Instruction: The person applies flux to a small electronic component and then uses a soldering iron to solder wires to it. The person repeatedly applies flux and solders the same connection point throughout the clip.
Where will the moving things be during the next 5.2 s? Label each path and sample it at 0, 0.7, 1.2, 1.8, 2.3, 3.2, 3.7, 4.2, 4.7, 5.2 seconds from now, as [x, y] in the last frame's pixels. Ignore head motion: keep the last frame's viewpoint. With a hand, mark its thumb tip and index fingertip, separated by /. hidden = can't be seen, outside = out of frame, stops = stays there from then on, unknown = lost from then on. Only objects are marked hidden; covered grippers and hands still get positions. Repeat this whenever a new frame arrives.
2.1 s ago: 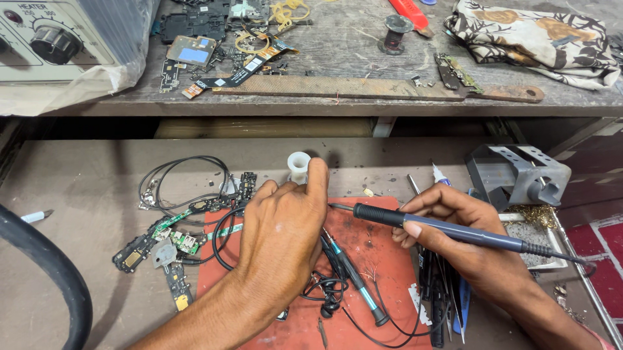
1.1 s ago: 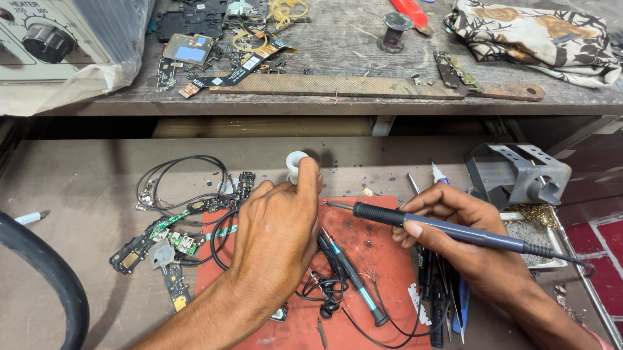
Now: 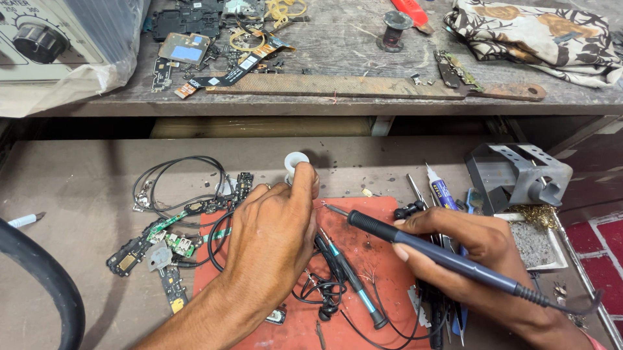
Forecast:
blue-grey soldering iron with black grip: [433, 252] [432, 260] [431, 262] [431, 262] [431, 263] [424, 274] [424, 273] [427, 271] stops
left hand: [311, 206]/[309, 179] [311, 209]/[310, 180] [312, 210]/[311, 183] [315, 209]/[312, 184] [313, 210]/[312, 185] [314, 211]/[312, 188] [314, 212]/[311, 189] [314, 212]/[311, 190] [310, 210]/[307, 188] [307, 211]/[310, 196]
right hand: [405, 252]/[406, 234] [404, 257]/[405, 236] [404, 260]/[404, 237] [404, 259]/[406, 237] [403, 260]/[405, 237] [398, 267]/[405, 254] [399, 267]/[406, 253] [401, 264]/[406, 246] [403, 263]/[407, 244] [406, 259]/[410, 239]

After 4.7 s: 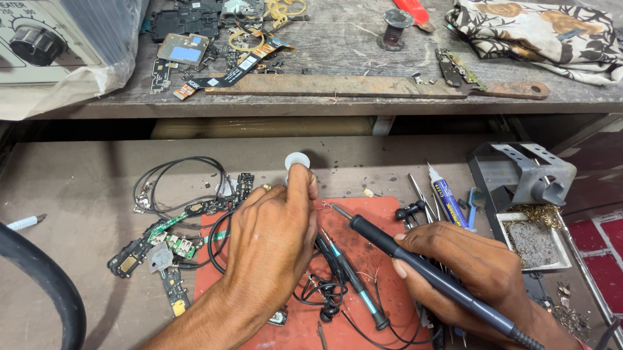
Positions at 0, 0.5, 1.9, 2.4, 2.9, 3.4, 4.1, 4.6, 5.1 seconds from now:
blue-grey soldering iron with black grip: [428, 271] [429, 268] [421, 274] [417, 276] [414, 283] [406, 292] [401, 285] [402, 282] [404, 279]
left hand: [310, 210]/[306, 188] [306, 211]/[309, 196] [307, 212]/[301, 183] [309, 208]/[304, 184] [301, 213]/[300, 180] [301, 213]/[300, 179] [303, 215]/[303, 177] [299, 218]/[304, 182] [299, 232]/[310, 192]
right hand: [403, 263]/[407, 245] [407, 259]/[410, 239] [395, 270]/[400, 247] [393, 273]/[399, 254] [393, 279]/[391, 258] [397, 293]/[378, 270] [402, 308]/[371, 283] [409, 313]/[379, 280] [410, 303]/[379, 277]

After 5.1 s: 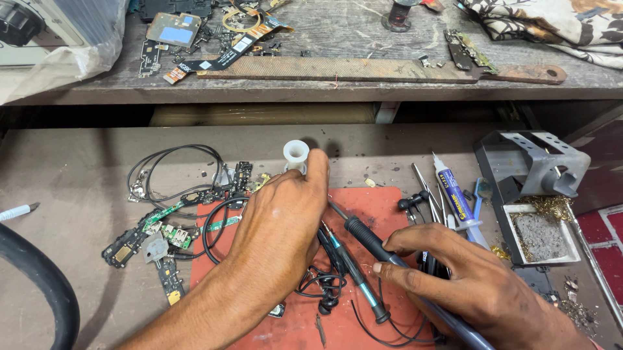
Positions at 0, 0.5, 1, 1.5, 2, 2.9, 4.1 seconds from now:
blue-grey soldering iron with black grip: [405, 271] [405, 271] [407, 272] [404, 272] [406, 272] [408, 272] [439, 260]
left hand: [298, 223]/[309, 182] [299, 219]/[309, 178] [297, 219]/[308, 177] [298, 219]/[308, 176] [298, 218]/[307, 177] [300, 216]/[307, 172] [300, 208]/[305, 165]
right hand: [411, 295]/[380, 269] [414, 298]/[380, 270] [411, 289]/[382, 268] [409, 290]/[380, 269] [412, 291]/[383, 268] [414, 285]/[385, 268] [413, 252]/[408, 231]

